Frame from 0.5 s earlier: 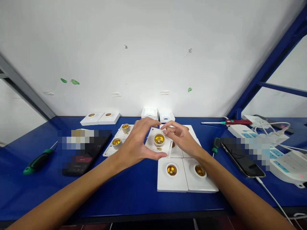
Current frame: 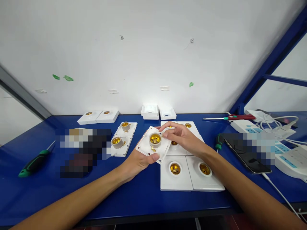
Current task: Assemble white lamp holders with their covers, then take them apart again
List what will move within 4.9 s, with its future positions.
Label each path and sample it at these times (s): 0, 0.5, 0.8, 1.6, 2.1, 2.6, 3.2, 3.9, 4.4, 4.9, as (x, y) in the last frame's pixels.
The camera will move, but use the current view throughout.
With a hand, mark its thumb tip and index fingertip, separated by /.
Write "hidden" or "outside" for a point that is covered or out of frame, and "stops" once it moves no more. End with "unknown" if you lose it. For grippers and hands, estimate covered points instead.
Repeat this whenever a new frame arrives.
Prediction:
white lamp holder base with brass socket: (154, 143) (143, 143) (136, 143) (137, 140) (142, 140) (145, 141) (146, 145) (144, 146) (142, 146) hidden
white square cover with round hole: (167, 112) (167, 112) (167, 112) (167, 113) (167, 115) (161, 127) (151, 143) (147, 139) (146, 139) (147, 135)
left hand: (164, 153)/(167, 134) (150, 137)/(162, 139) (145, 133)/(155, 139) (132, 125)/(154, 138) (134, 126)/(157, 137) (137, 126)/(160, 135) (141, 140)/(160, 131) (139, 127)/(154, 130) (140, 128)/(156, 130) (140, 130)/(157, 129)
right hand: (162, 134)/(161, 133) (162, 132)/(157, 133) (161, 133)/(159, 135) (171, 116)/(170, 118) (173, 109)/(167, 114) (167, 122)/(174, 136) (161, 133)/(160, 136) (153, 154)/(144, 130) (155, 150)/(142, 135) (156, 145)/(144, 131)

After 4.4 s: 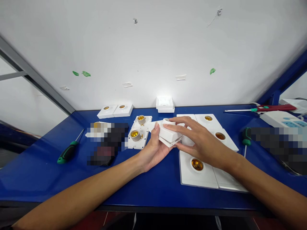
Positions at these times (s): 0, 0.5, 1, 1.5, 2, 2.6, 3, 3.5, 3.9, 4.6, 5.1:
white lamp holder base with brass socket: (167, 139) hidden hidden hidden (170, 127) (170, 125) (170, 123) (180, 128) (178, 131) hidden hidden
white square cover with round hole: (166, 132) (168, 128) (168, 126) (170, 123) (171, 126) (170, 124) (170, 123) (178, 126) (176, 129) stops
left hand: (160, 120)/(176, 122) (161, 122)/(177, 121) (161, 125)/(178, 124) (165, 123)/(177, 128) (171, 127)/(170, 145) (171, 128)/(169, 139) (175, 130)/(173, 143) (175, 141)/(167, 141) (177, 141)/(177, 118) (176, 139)/(177, 117) (176, 138)/(177, 118)
right hand: (176, 143)/(162, 128) (177, 138)/(165, 123) (181, 135)/(169, 123) (185, 127)/(174, 121) (184, 130)/(172, 125) (185, 126)/(177, 123) (188, 125)/(177, 121) (185, 127)/(179, 106) (185, 130)/(175, 118) stops

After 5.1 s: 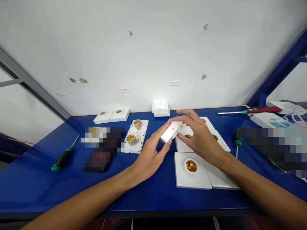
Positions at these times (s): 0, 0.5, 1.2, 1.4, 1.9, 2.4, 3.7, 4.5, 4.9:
white lamp holder base with brass socket: hidden (167, 133) (164, 137) (163, 137) (163, 126) stops
white lamp holder base with brass socket: (139, 125) (139, 125) (139, 125) (139, 125) (139, 125) (139, 124) (141, 117) (164, 135) (151, 133)
white square cover with round hole: (171, 131) (167, 133) (164, 138) (164, 137) (160, 126) stops
left hand: (171, 141)/(172, 121) (160, 126)/(160, 124) (170, 142)/(163, 123) (166, 145)/(165, 126) (155, 135)/(160, 123) (155, 134)/(153, 130) (143, 118)/(146, 113) (175, 149)/(166, 122) (167, 135)/(162, 126)
right hand: (179, 131)/(171, 122) (174, 131)/(170, 126) (176, 137)/(170, 130) (177, 136)/(172, 128) (176, 138)/(174, 129) (176, 137)/(174, 128) (177, 135)/(174, 128) (173, 125)/(170, 124) (173, 118)/(172, 119)

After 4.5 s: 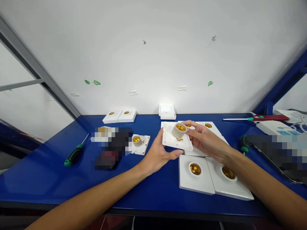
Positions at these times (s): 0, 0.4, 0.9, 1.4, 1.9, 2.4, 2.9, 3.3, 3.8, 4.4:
white lamp holder base with brass socket: (177, 135) (165, 133) (155, 132) (169, 134) (182, 140) (175, 135) (173, 137) (172, 131) (170, 130) (169, 127)
white square cover with round hole: (167, 109) (167, 109) (166, 110) (191, 113) (201, 127) (185, 123) (178, 134) (173, 128) (169, 125) (172, 119)
left hand: (185, 150)/(174, 124) (177, 136)/(170, 128) (168, 129)/(163, 131) (180, 139)/(172, 132) (189, 155)/(178, 130) (185, 148)/(170, 124) (182, 148)/(169, 120) (182, 141)/(169, 123) (172, 129)/(170, 128) (170, 127)/(170, 132)
right hand: (182, 127)/(179, 126) (181, 120)/(180, 122) (168, 112)/(169, 113) (197, 111)/(192, 110) (202, 101)/(190, 117) (185, 126)/(183, 127) (181, 131)/(184, 133) (182, 131)/(172, 120) (178, 134)/(178, 130) (179, 128)/(183, 127)

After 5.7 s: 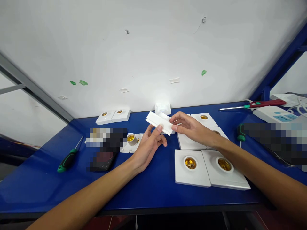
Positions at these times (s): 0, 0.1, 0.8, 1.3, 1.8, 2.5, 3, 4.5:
white lamp holder base with brass socket: (159, 127) (159, 127) (158, 126) (158, 126) (157, 125) (169, 128) (168, 128) (169, 122)
white square cover with round hole: (161, 121) (160, 121) (160, 121) (161, 121) (161, 121) (168, 123) (168, 124) (170, 115)
left hand: (162, 124)/(164, 126) (162, 124)/(163, 127) (161, 123)/(162, 127) (161, 123)/(162, 126) (157, 122)/(169, 125) (166, 132)/(164, 120) (164, 130)/(164, 122) (161, 128)/(157, 118)
right hand: (170, 127)/(170, 125) (170, 127)/(171, 124) (170, 124)/(171, 124) (170, 126)/(170, 124) (170, 134)/(171, 125) (173, 126)/(169, 119) (173, 127)/(169, 121) (175, 121)/(174, 113)

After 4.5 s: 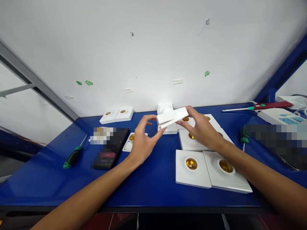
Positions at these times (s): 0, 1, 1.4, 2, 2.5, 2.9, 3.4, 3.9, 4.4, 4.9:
white lamp holder base with brass socket: (172, 122) (169, 132) (170, 132) (170, 131) (170, 131) (170, 131) (169, 131) (168, 135) (168, 141) (169, 138)
white square cover with round hole: (172, 116) (168, 127) (169, 127) (169, 127) (169, 127) (169, 128) (169, 128) (168, 133) (168, 140) (169, 140)
left hand: (163, 128)/(160, 118) (166, 131)/(167, 124) (166, 131)/(166, 124) (166, 132)/(166, 124) (166, 131)/(167, 124) (166, 131)/(167, 127) (166, 130)/(166, 127) (169, 133)/(167, 134) (170, 136)/(168, 143) (142, 127)/(137, 132)
right hand: (178, 121)/(176, 114) (177, 130)/(172, 124) (176, 130)/(172, 125) (177, 130)/(172, 125) (177, 130)/(172, 125) (176, 130)/(172, 128) (176, 130)/(172, 127) (173, 138)/(172, 134) (170, 147)/(171, 142) (173, 140)/(172, 142)

